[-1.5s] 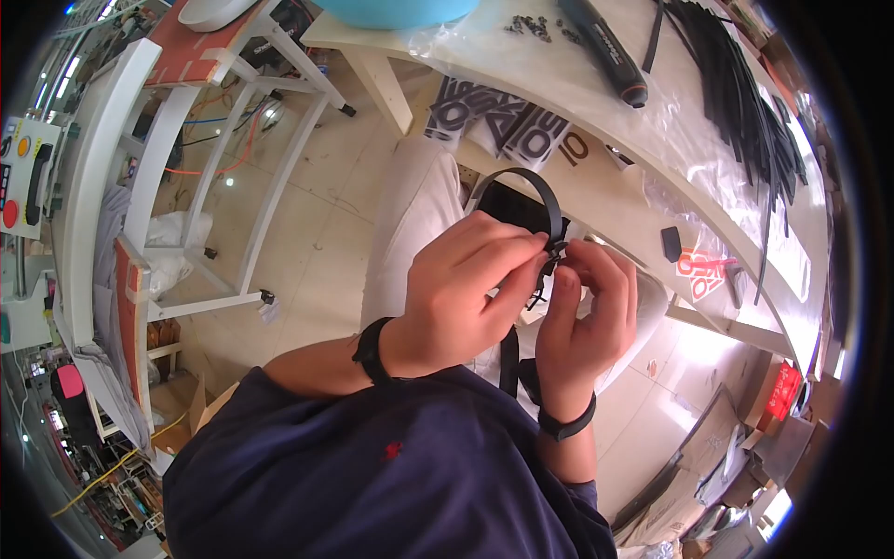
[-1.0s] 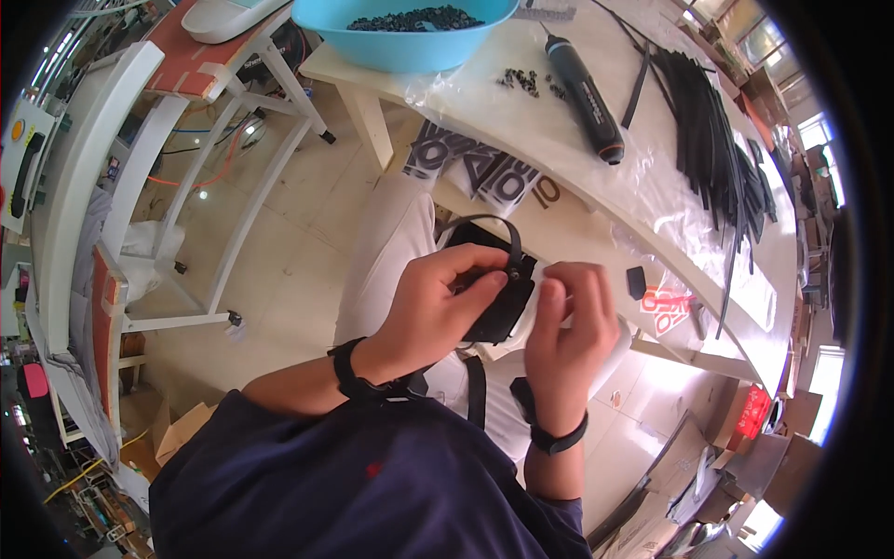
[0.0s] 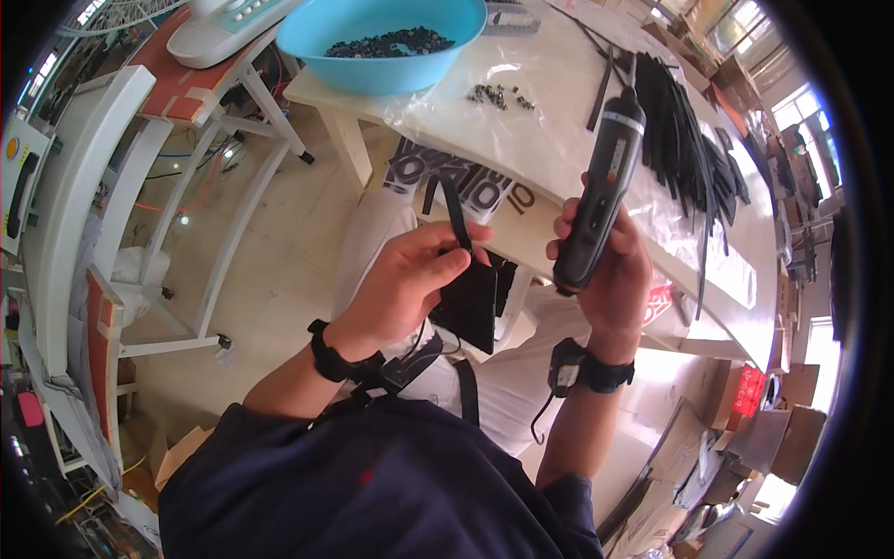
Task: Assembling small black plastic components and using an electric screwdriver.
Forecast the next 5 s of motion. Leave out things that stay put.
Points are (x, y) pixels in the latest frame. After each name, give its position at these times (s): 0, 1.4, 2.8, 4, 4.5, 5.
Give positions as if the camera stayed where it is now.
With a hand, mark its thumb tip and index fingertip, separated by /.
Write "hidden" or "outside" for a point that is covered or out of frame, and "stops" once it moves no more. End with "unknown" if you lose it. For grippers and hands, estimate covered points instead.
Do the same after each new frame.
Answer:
electric screwdriver: (601, 189) (514, 376) (518, 366) (514, 360) (561, 350) (637, 178)
black tag with attached strap: (469, 286) (430, 330) (444, 333) (443, 326) (489, 274) hidden
left hand: (465, 258)/(482, 239) (427, 294)/(456, 286) (434, 283)/(459, 279) (440, 276)/(461, 275) (480, 270)/(472, 240) (494, 117)/(498, 111)
right hand: (624, 224)/(583, 182) (521, 419)/(525, 364) (526, 399)/(535, 350) (518, 397)/(531, 345) (548, 385)/(563, 346) (625, 219)/(640, 193)

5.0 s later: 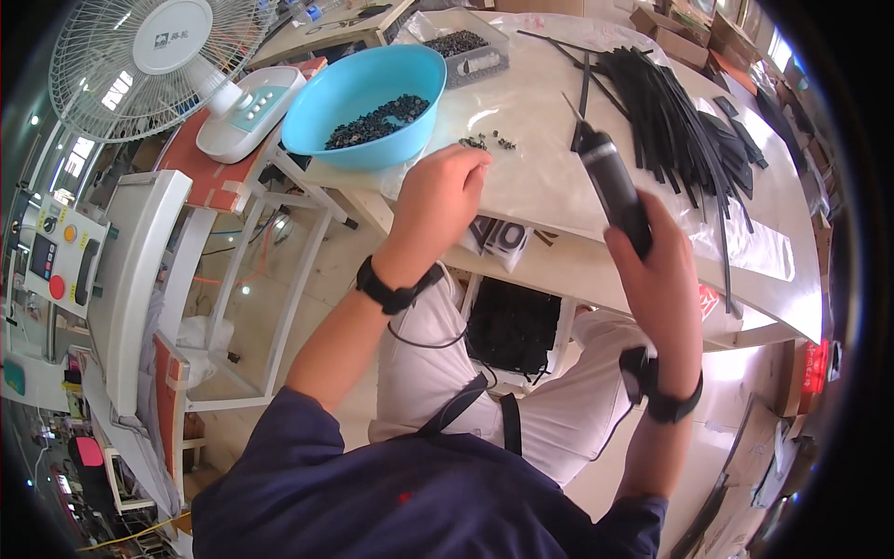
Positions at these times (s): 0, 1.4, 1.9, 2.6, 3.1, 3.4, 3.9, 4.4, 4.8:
electric screwdriver: (615, 189) (542, 158) stops
thin black strap: hidden hidden (679, 188) (654, 244) (628, 292) (638, 301) (630, 313) (630, 331) (626, 339)
stack of black tags: (732, 147) (732, 147) (732, 147) (732, 147) (727, 146) (734, 156) (755, 148) (751, 147) (692, 213)
thin black strap: hidden hidden hidden hidden hidden hidden (718, 124) (773, 117) (756, 145)
left hand: (479, 167)/(484, 159) (502, 160)/(506, 151) (596, 218)/(600, 210) (624, 290)/(634, 291) (593, 334)/(601, 336) (601, 341)/(610, 343) (594, 354)/(602, 356) (595, 367)/(602, 369) (593, 373)/(600, 375)
right hand: (616, 233)/(630, 202) (665, 142)/(677, 141) (682, 175)/(683, 174) (738, 180)/(736, 139) (748, 189)/(725, 140) (751, 184)/(734, 147) (773, 169)/(764, 140) (778, 164)/(766, 146) (734, 169)/(730, 169)

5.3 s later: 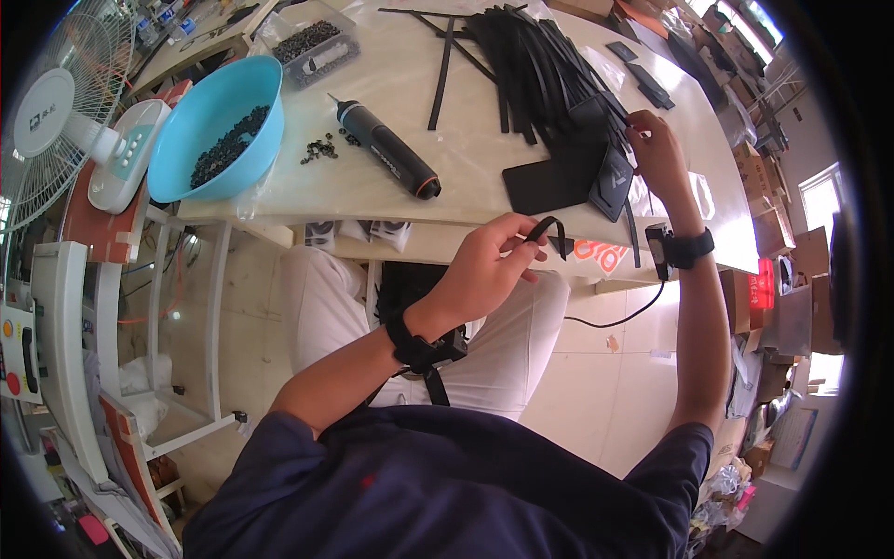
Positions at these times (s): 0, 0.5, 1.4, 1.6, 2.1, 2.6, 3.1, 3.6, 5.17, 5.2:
thin black strap: (542, 228) (546, 247) (538, 280) (536, 284) (546, 280) (510, 253) (462, 253) (412, 273) (414, 338) (413, 338)
thin black strap: (622, 123) (616, 36) (615, 66) (606, 86) (600, 80) (600, 80) (600, 80) hidden hidden hidden
black rectangular tag: hidden hidden hidden hidden (613, 123) (653, 110) (537, 147) (486, 275) (455, 313) (455, 314)
left hand: (533, 245)/(547, 234) (530, 270)/(545, 265) (506, 311)/(519, 313) (504, 315)/(517, 316) (507, 315)/(519, 320) (481, 291)/(502, 281) (441, 297)/(460, 284) (387, 287)/(422, 306) (400, 338)/(395, 379) (399, 338)/(394, 378)
right hand: (629, 127)/(628, 118) (626, 46)/(619, 49) (646, 100)/(651, 103) (616, 103)/(619, 101) (614, 113)/(625, 104) (660, 104)/(660, 94) (557, 147)/(553, 124) (505, 276)/(509, 253) (462, 329)/(482, 312) (461, 330)/(481, 313)

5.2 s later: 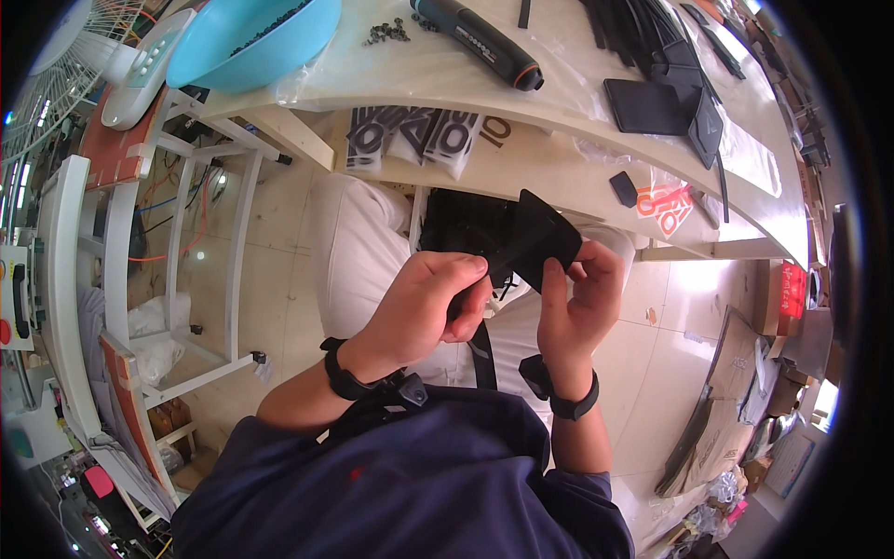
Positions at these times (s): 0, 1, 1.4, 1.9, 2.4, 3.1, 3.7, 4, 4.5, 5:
thin black strap: (496, 263) (500, 257) (495, 258) (485, 263) (487, 262) (472, 243) (401, 218) (265, 224) (243, 217) (255, 214)
black rectangular tag: (542, 240) (514, 248) (511, 245) (508, 245) (504, 245) (497, 222) (424, 207) (404, 203) (383, 222) (422, 302)
left hand: (477, 261)/(466, 313) (475, 268)/(509, 275) (473, 268)/(505, 266) (483, 276)/(506, 267) (471, 266)/(493, 273) (460, 267)/(473, 262) (404, 233)/(400, 223) (355, 216)/(353, 198) (329, 215)/(325, 193) (375, 242)/(376, 226)
right hand: (546, 261)/(574, 242) (525, 273)/(542, 265) (508, 268)/(524, 221) (521, 276)/(495, 242) (519, 281)/(498, 248) (498, 296)/(485, 241) (421, 215)/(419, 195) (422, 16)/(434, 17) (431, 11)/(447, 9) (419, 245)/(404, 228)

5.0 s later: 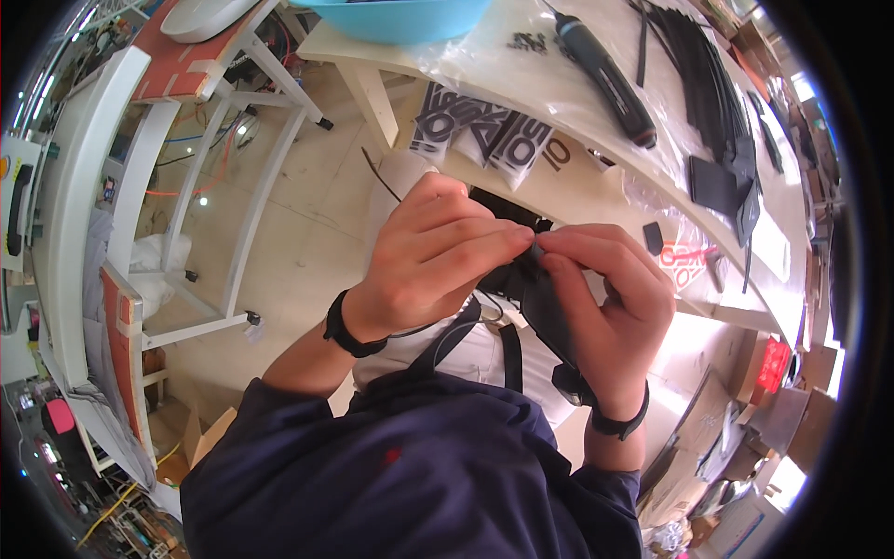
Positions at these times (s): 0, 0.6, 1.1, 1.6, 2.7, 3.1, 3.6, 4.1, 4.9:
thin black strap: (381, 177) (426, 213) (571, 293) (565, 284) (492, 214) (486, 207) (499, 211) (566, 257) (576, 275)
black rectangular tag: (546, 310) (577, 351) (575, 337) (592, 311) (515, 205) (506, 194) (518, 201) (583, 238) (585, 234)
left hand: (500, 243)/(524, 231) (553, 285)/(572, 272) (552, 282)/(567, 273) (549, 284)/(558, 274) (480, 213)/(485, 217) (476, 205)/(481, 208) (490, 215)/(495, 217) (552, 261)/(555, 266) (559, 279)/(567, 266)
right hand: (552, 258)/(553, 242) (582, 298)/(605, 292) (563, 324)/(591, 281) (573, 295)/(590, 281) (590, 63)/(591, 66) (592, 61)/(598, 58) (604, 134)/(609, 122) (572, 274)/(582, 260) (575, 282)/(593, 275)

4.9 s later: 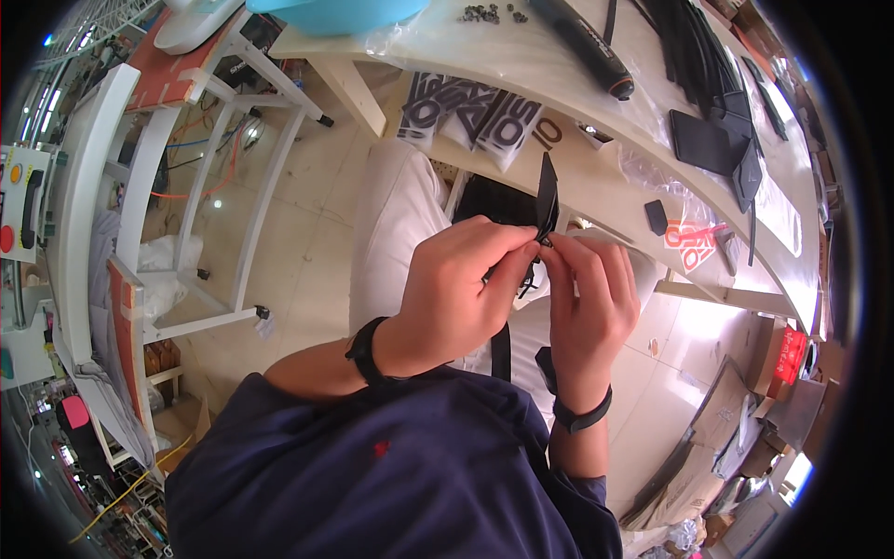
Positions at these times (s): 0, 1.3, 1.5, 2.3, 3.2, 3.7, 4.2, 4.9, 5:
electric screwdriver: (584, 45) (584, 45) (599, 23) (549, 312) (523, 322) (506, 339) (512, 339) stops
thin black strap: (541, 240) (508, 210) (475, 194) (431, 238) (439, 267) (438, 286) (441, 291) (443, 297) (443, 299)
black rectangular tag: (548, 196) (519, 226) (492, 218) (505, 176) (523, 144) (542, 161) (558, 184) (558, 196) (558, 205)
left hand: (521, 244)/(529, 230) (497, 204)/(507, 205) (467, 193)/(471, 191) (437, 193)/(454, 191) (452, 180)/(467, 176) (457, 192)/(478, 187) (464, 198)/(487, 197) (468, 201)/(491, 200) (469, 203)/(492, 203)
right hand: (543, 249)/(560, 239) (605, 40)/(620, 35) (574, 22)/(598, 23) (542, 343)/(548, 308) (532, 339)/(527, 284) (514, 380)/(522, 298) (519, 379)/(525, 298) stops

